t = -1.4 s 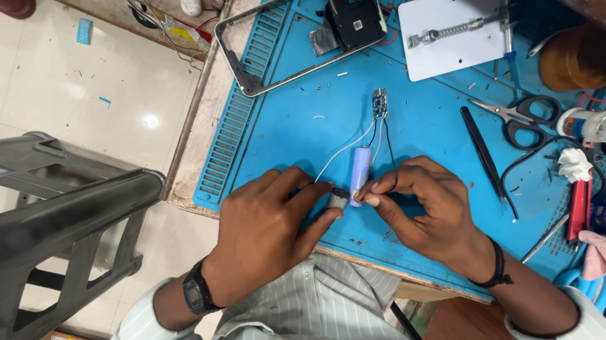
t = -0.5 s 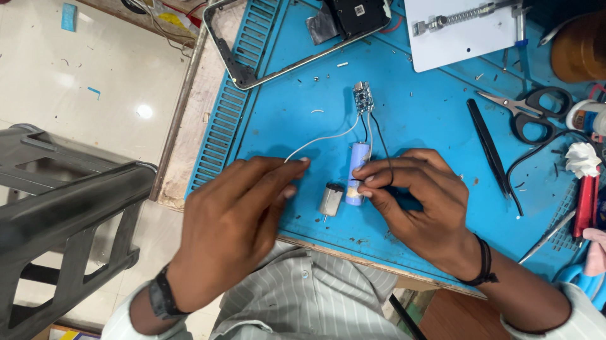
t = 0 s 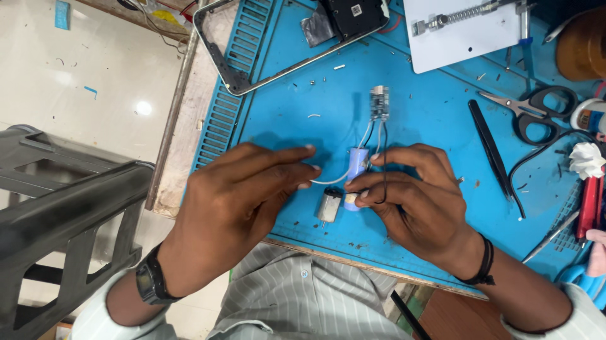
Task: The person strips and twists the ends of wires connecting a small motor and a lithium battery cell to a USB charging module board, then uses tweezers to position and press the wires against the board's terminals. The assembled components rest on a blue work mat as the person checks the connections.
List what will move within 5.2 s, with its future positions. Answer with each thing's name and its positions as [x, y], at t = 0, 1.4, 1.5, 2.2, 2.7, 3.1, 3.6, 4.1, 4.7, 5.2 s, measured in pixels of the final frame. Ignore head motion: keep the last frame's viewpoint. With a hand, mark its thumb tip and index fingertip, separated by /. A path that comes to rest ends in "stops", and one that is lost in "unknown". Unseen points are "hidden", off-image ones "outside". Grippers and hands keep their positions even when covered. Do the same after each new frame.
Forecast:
purple battery cell wired to USB charging board: [359, 159] [360, 157] [360, 157] [362, 156] [359, 156] [355, 155] [354, 155] [356, 155] [346, 154] [334, 153]
left hand: [293, 187]/[313, 168] [307, 186]/[315, 174] [304, 187]/[312, 175] [308, 182]/[313, 166] [304, 184]/[307, 167] [300, 178]/[302, 165] [298, 180]/[297, 165] [297, 182]/[298, 165] [285, 182]/[283, 166] [271, 182]/[271, 158]
right hand: [355, 198]/[369, 196] [352, 196]/[377, 204] [350, 197]/[374, 204] [356, 199]/[368, 203] [343, 202]/[366, 205] [339, 203]/[363, 208] [345, 210]/[367, 209] [349, 208]/[368, 208] [337, 206]/[357, 206] [324, 201]/[338, 201]

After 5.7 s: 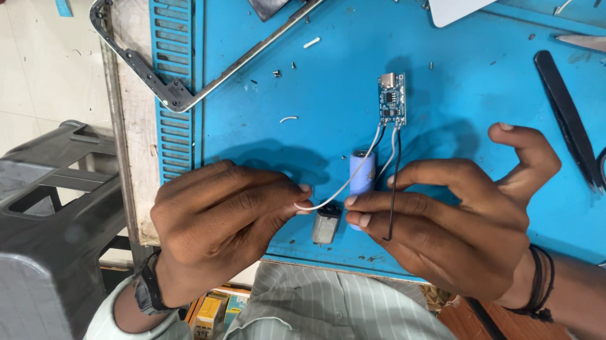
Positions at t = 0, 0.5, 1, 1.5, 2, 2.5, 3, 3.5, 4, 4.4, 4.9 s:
purple battery cell wired to USB charging board: [363, 166] [359, 164] [355, 159] [347, 158] [341, 155] [340, 155] [339, 153] [337, 152] [334, 151] [331, 147] [326, 144]
left hand: [305, 205]/[298, 187] [303, 202]/[296, 183] [296, 197]/[291, 180] [289, 190]/[286, 181] [284, 187]/[279, 173] [283, 188]/[278, 174] [280, 186]/[274, 169] [278, 184]/[272, 167] [276, 182]/[270, 166] [279, 182]/[264, 167] [267, 183]/[253, 174]
right hand: [359, 214]/[374, 219] [356, 211]/[370, 212] [354, 212]/[377, 217] [341, 219]/[357, 221] [333, 215]/[345, 209] [326, 212]/[346, 215] [325, 208]/[349, 209] [325, 208]/[346, 208] [321, 210]/[340, 208] [334, 192]/[356, 187] [315, 185]/[331, 187]

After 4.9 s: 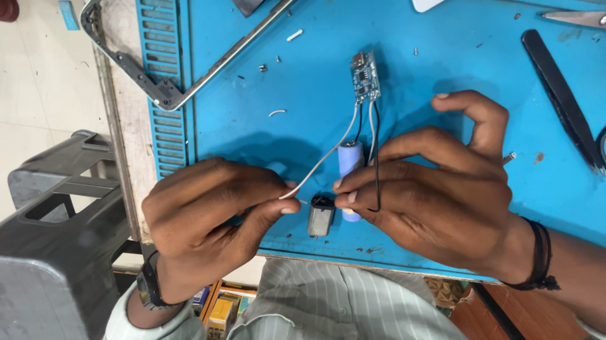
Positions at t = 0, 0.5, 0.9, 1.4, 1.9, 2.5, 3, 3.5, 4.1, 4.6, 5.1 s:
purple battery cell wired to USB charging board: [351, 156] [360, 155] [342, 166] [341, 158] [352, 151] [336, 128] [354, 110] [340, 121] [346, 116] [343, 122] [340, 127]
left hand: [296, 197]/[282, 189] [296, 204]/[286, 188] [299, 201]/[280, 183] [288, 197]/[272, 177] [283, 189]/[272, 172] [268, 161]/[268, 149] [271, 156]/[262, 141] [262, 176]/[252, 158] [246, 174]/[243, 155] [248, 182]/[242, 164] [245, 187]/[236, 170]
right hand: [342, 196]/[360, 197] [369, 205]/[375, 200] [390, 212]/[405, 196] [347, 221]/[363, 210] [373, 204]/[381, 195] [335, 184]/[345, 185] [358, 172]/[361, 166] [324, 184]/[333, 167] [316, 194]/[338, 182] [309, 199]/[335, 192] [312, 200]/[330, 200]

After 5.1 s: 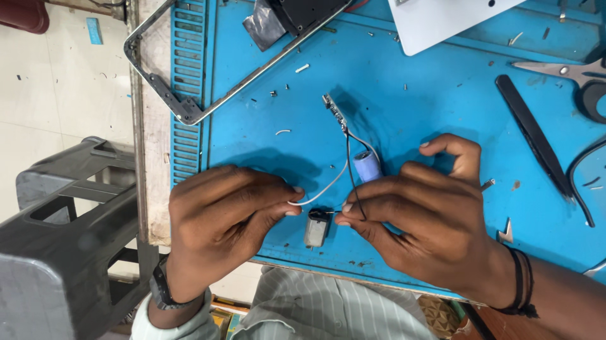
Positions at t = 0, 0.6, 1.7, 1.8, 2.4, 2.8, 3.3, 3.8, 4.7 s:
left hand: [295, 205]/[291, 193] [290, 205]/[288, 192] [287, 204]/[283, 191] [286, 202]/[282, 191] [284, 202]/[283, 191] [283, 201]/[279, 190] [282, 201]/[278, 189] [281, 201]/[278, 189] [277, 205]/[267, 209]
right hand: [342, 218]/[357, 218] [343, 217]/[357, 225] [344, 223]/[350, 228] [343, 223]/[349, 227] [340, 228]/[348, 229] [340, 228]/[348, 230] [333, 224]/[352, 232] stops

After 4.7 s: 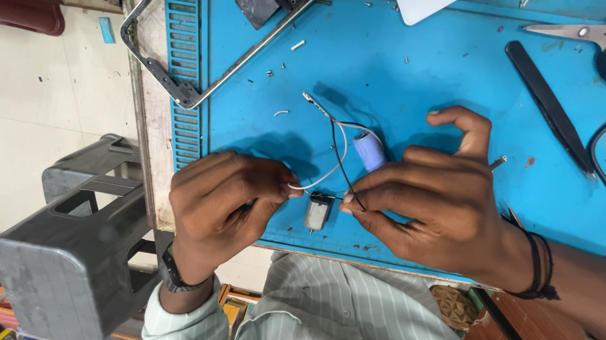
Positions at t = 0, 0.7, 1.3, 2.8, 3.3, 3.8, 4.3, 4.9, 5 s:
left hand: [289, 187]/[279, 190] [311, 206]/[296, 183] [316, 210]/[290, 180] [315, 209]/[286, 182] [317, 209]/[286, 182] [318, 212]/[287, 182] [315, 211]/[284, 183] [298, 179]/[284, 156] [301, 194]/[283, 173]
right hand: [343, 209]/[363, 213] [342, 209]/[367, 216] [340, 211]/[365, 216] [346, 205]/[364, 209] [352, 204]/[366, 210] [345, 203]/[368, 207] [346, 200]/[365, 208] [359, 192]/[371, 162] [358, 194]/[371, 157]

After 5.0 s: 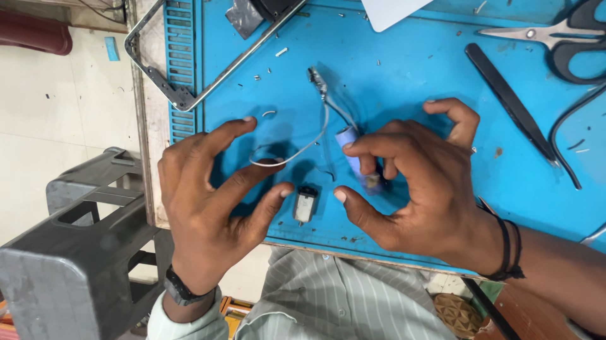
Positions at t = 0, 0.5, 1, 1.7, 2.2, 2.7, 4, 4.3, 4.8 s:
small silver DC motor: [304, 205] [304, 205] [301, 216] [306, 278] [297, 271] [292, 278] [285, 281] [280, 289] [287, 286]
left hand: [287, 191]/[269, 170] [323, 214]/[272, 193] [311, 225]/[284, 211] [315, 283]/[289, 257] [302, 268]/[277, 259] [294, 266]/[272, 264] [293, 277]/[267, 269] [294, 289]/[262, 278] [306, 286]/[273, 289]
right hand: [341, 190]/[350, 152] [347, 191]/[364, 181] [344, 209]/[341, 209] [319, 299]/[329, 293] [317, 282]/[322, 272] [309, 284]/[322, 282] [302, 293]/[307, 288] [296, 307]/[302, 301] [296, 297]/[299, 287]

